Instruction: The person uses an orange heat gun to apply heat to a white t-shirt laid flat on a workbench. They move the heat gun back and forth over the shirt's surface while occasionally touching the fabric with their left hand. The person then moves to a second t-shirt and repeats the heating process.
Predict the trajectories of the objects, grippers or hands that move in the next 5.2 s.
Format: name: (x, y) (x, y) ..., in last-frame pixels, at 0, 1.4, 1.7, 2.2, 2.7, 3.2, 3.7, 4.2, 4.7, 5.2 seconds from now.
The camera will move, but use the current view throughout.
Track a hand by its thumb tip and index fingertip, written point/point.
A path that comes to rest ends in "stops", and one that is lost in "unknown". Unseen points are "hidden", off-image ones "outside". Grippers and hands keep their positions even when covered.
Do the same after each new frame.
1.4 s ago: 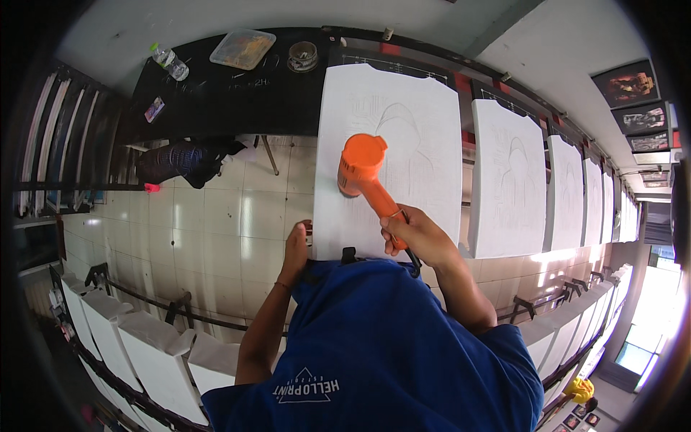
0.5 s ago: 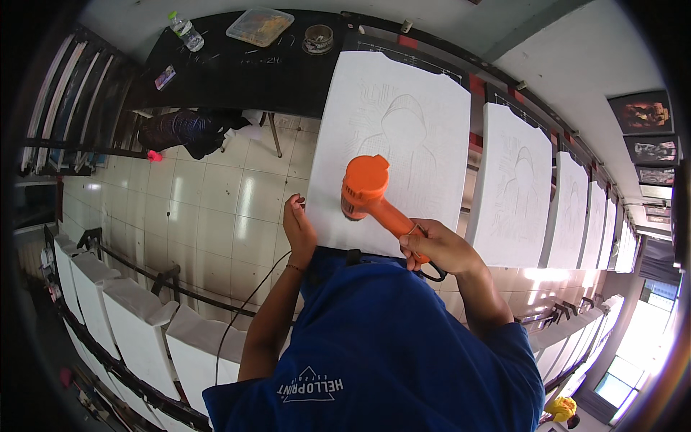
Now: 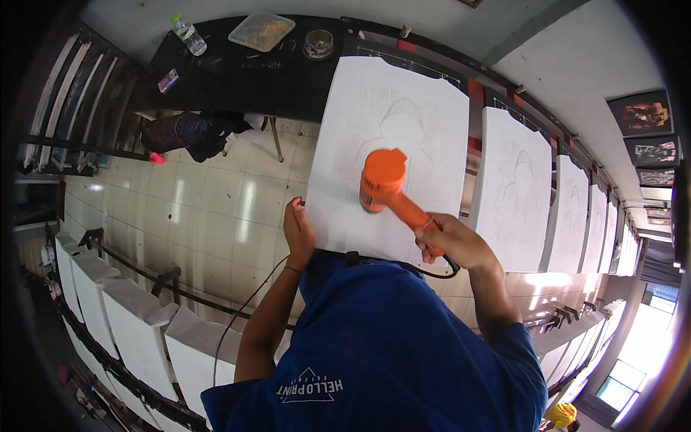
orange heat gun: (388, 190) (413, 200) (432, 142) (430, 195) (443, 186) (463, 136) (453, 212) (465, 140) (459, 213) (469, 219)
left hand: (298, 206)/(300, 200) (342, 185)/(328, 160) (359, 174)/(351, 148) (371, 145)/(368, 121) (363, 175)/(364, 148) (367, 186)/(367, 159) (374, 130)/(372, 106) (364, 211)/(370, 183) (373, 129)/(370, 106) (360, 194)/(357, 166)
right hand: (417, 230)/(417, 236) (440, 238)/(435, 248) (443, 184)/(439, 197) (448, 238)/(444, 247) (456, 230)/(450, 241) (468, 177)/(461, 189) (465, 254)/(459, 262) (469, 179)/(461, 188) (472, 254)/(463, 262) (481, 259)/(471, 265)

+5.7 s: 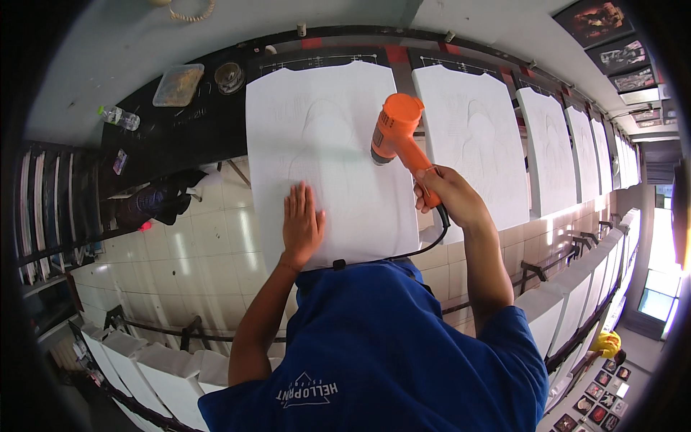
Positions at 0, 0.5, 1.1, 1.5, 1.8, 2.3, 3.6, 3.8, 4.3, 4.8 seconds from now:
orange heat gun: (399, 135) (405, 148) (354, 95) (334, 90) (321, 94) (363, 148) (501, 74) (499, 77) (489, 74) (492, 91)
left hand: (320, 213)/(306, 188) (302, 136)/(289, 116) (326, 213)/(313, 188) (237, 302)/(219, 303) (271, 356)/(265, 358) (260, 364)/(256, 363) (415, 315)/(423, 321) (411, 307)/(420, 311) (369, 297)/(373, 304) (373, 292)/(378, 299)
right hand: (419, 170)/(417, 184) (429, 186)/(427, 195) (370, 136)/(370, 144) (344, 134)/(345, 138) (338, 137)/(338, 141) (373, 206)/(378, 198) (517, 94)/(508, 99) (515, 98)/(507, 103) (504, 95)/(497, 101) (512, 115)/(509, 122)

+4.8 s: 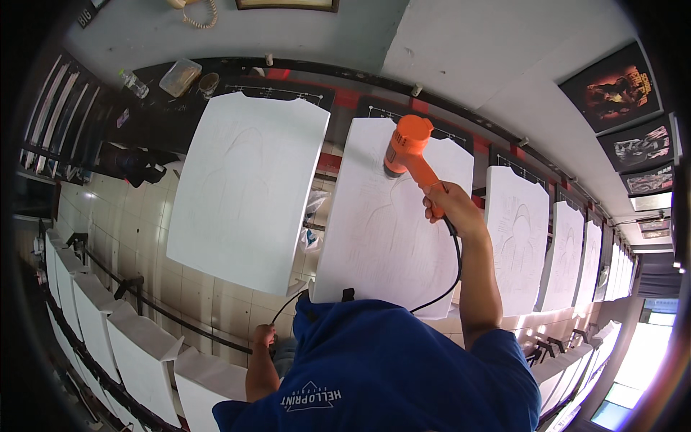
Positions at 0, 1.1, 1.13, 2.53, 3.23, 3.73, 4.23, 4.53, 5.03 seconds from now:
orange heat gun: (409, 151) (379, 171) (380, 172) (466, 161) (477, 157) (481, 175) (475, 188) (484, 199) (471, 206)
left hand: (272, 322)/(274, 331) (217, 262)/(231, 267) (217, 262)/(231, 267) (216, 262)/(228, 263) stops
right hand: (427, 186)/(426, 194) (402, 208)/(402, 216) (404, 208)/(404, 215) (471, 195)/(465, 202) (480, 185)/(474, 193) (479, 205)/(472, 210) (478, 220)/(472, 228) (480, 233)/(474, 239) (471, 245)/(463, 248)

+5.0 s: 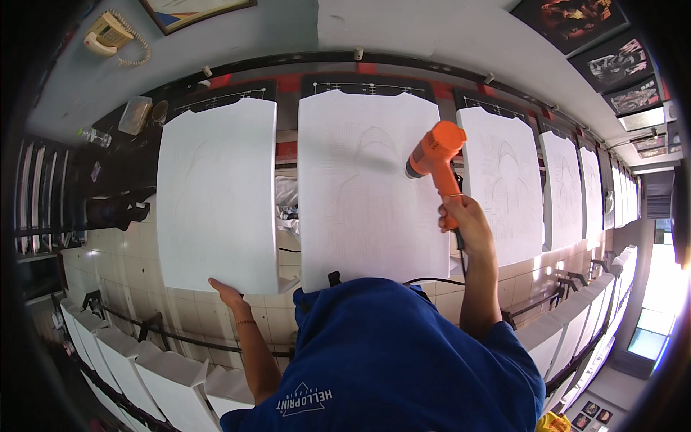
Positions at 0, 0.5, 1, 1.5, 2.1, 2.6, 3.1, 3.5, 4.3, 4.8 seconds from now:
orange heat gun: (437, 156) (336, 171) (369, 164) (448, 173) (430, 182) (375, 190) (463, 200) (378, 204) (470, 215) (350, 218)
right hand: (447, 198)/(441, 203) (366, 212)/(367, 218) (393, 206)/(392, 212) (453, 210)/(446, 214) (440, 223)/(433, 226) (401, 234)/(395, 239) (468, 237)/(460, 236) (400, 248)/(397, 252) (473, 251)/(466, 251) (376, 263)/(374, 264)

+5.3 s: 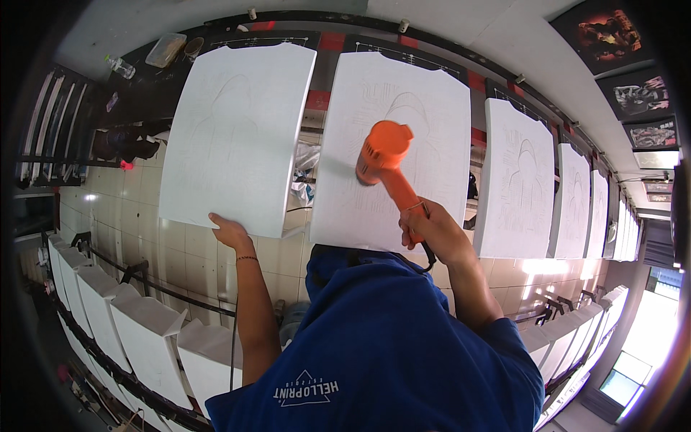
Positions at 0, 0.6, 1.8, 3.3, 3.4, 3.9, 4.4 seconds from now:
orange heat gun: (385, 161) (401, 180) (457, 165) (487, 184) (485, 178) (403, 134) (429, 129)
right hand: (404, 215)/(401, 220) (428, 229)/(425, 233) (466, 217)/(462, 224) (487, 227)/(479, 232) (486, 217)/(478, 224) (402, 189)/(396, 191) (416, 190)/(417, 186)

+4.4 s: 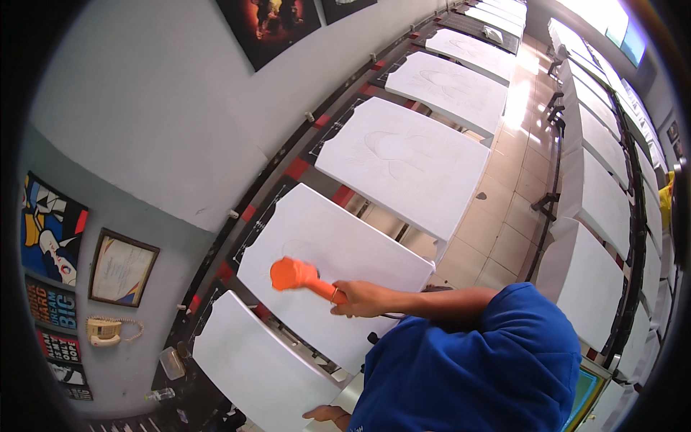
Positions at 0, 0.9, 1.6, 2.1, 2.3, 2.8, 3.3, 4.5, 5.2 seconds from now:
orange heat gun: (298, 276) (430, 132) (340, 124) (337, 132) (348, 135) (345, 117) (353, 115) (360, 112) (373, 107)
left hand: (301, 411)/(312, 403) (389, 341)/(399, 323) (379, 338)/(384, 331) (382, 337)/(389, 334) stops
right hand: (335, 311)/(340, 300) (461, 147)/(455, 155) (364, 121)/(367, 130) (365, 130)/(370, 136) (373, 127)/(380, 132) (372, 119)/(380, 125) (380, 117)/(386, 123) (386, 111)/(390, 119) (399, 106)/(404, 112)

